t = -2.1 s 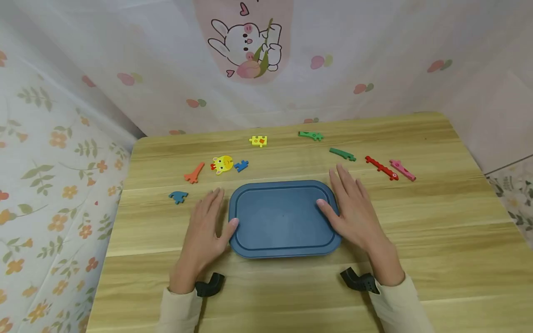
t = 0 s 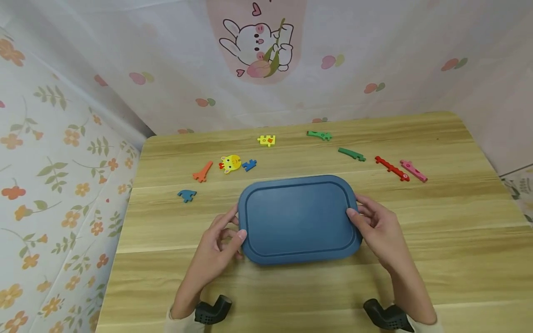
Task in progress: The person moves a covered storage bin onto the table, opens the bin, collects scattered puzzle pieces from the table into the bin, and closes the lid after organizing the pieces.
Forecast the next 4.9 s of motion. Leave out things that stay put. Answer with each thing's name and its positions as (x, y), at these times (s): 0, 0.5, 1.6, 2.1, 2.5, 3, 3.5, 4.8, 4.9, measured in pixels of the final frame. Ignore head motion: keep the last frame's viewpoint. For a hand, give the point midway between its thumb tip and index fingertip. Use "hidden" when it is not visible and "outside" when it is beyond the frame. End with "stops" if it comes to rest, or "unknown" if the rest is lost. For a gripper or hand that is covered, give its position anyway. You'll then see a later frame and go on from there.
blue bin lid: (300, 219) (319, 218) (384, 218) (399, 222) (408, 226) (403, 228) (394, 227) stops
right hand: (353, 203) (372, 202) (439, 209) (454, 215) (463, 219) (457, 221) (448, 226) (413, 208) (403, 207)

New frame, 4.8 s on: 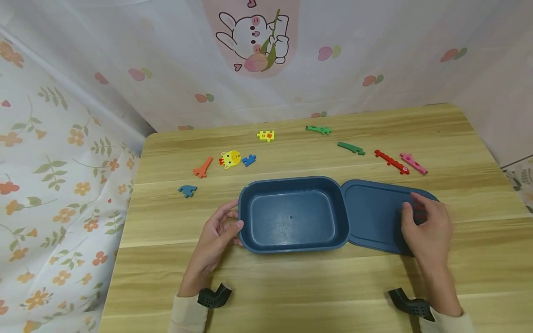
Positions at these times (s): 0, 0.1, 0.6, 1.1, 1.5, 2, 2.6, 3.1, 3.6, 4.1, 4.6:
left hand: (244, 213) (244, 212) (245, 212) (245, 212) (245, 212) (245, 212) (245, 212) (244, 213) (241, 211) (219, 194) (208, 191)
right hand: (413, 200) (403, 198) (363, 198) (347, 202) stops

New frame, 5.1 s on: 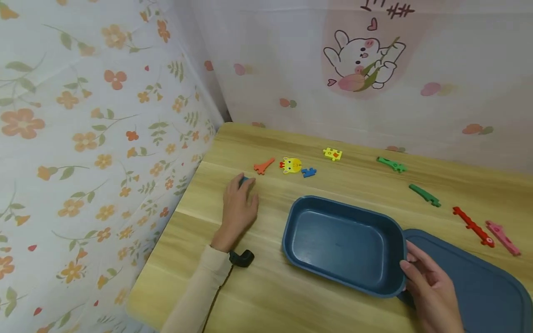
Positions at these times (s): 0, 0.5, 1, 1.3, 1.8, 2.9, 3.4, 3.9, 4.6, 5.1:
dark blue puzzle piece: (244, 181) (249, 186) (268, 185) (289, 194) (313, 210) (325, 236) stops
left hand: (259, 188) (254, 186) (275, 187) (295, 197) (319, 214) (334, 234) (318, 200) (292, 174) (280, 172) (274, 174)

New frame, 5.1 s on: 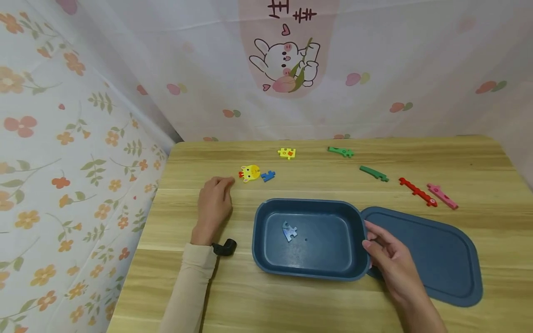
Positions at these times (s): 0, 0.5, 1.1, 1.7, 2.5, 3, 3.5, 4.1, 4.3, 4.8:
blue storage bin: (311, 239) (311, 239) (311, 239) (311, 239) (311, 239) (311, 239) (312, 237) (309, 219) stops
orange puzzle piece: (224, 183) (228, 186) (237, 184) (248, 190) (278, 212) (285, 221) (288, 223) (289, 216) (288, 219) (284, 217)
left hand: (233, 183) (232, 186) (241, 182) (253, 186) (287, 214) (296, 223) (299, 226) (295, 219) stops
right hand: (366, 232) (367, 232) (366, 232) (366, 232) (366, 232) (366, 232) (365, 228) (360, 210) (360, 211) (363, 214)

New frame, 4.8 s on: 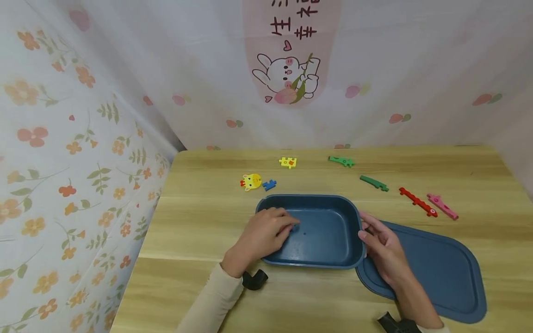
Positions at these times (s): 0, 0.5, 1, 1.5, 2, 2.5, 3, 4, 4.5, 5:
blue storage bin: (310, 231) (308, 226) (309, 222) (311, 216) stops
yellow giraffe head puzzle piece: (252, 181) (252, 181) (252, 181) (252, 181) (254, 188) (254, 184) (256, 181) (295, 206) (298, 215) (300, 218)
left hand: (299, 226) (295, 219) (277, 186) (264, 183) (259, 188) (262, 184) (266, 182) (306, 208) (310, 216) (311, 219)
right hand: (363, 222) (358, 217) (359, 211) (362, 208) stops

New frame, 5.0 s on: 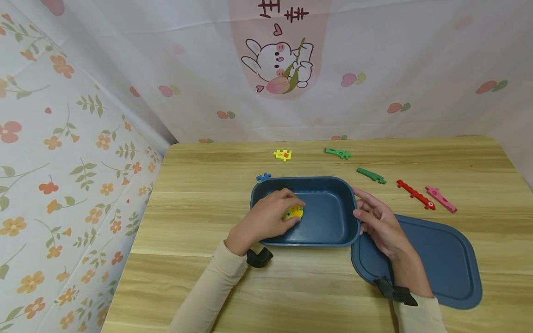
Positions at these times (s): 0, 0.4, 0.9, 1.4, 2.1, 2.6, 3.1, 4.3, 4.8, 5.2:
yellow spotted puzzle piece: (283, 154) (283, 154) (283, 154) (283, 154) (284, 155) (280, 154) (268, 149) (276, 193) (285, 209) (286, 211)
left hand: (305, 214) (305, 209) (282, 174) (273, 160) (291, 155) (289, 155) (277, 151) (285, 195) (295, 211) (295, 213)

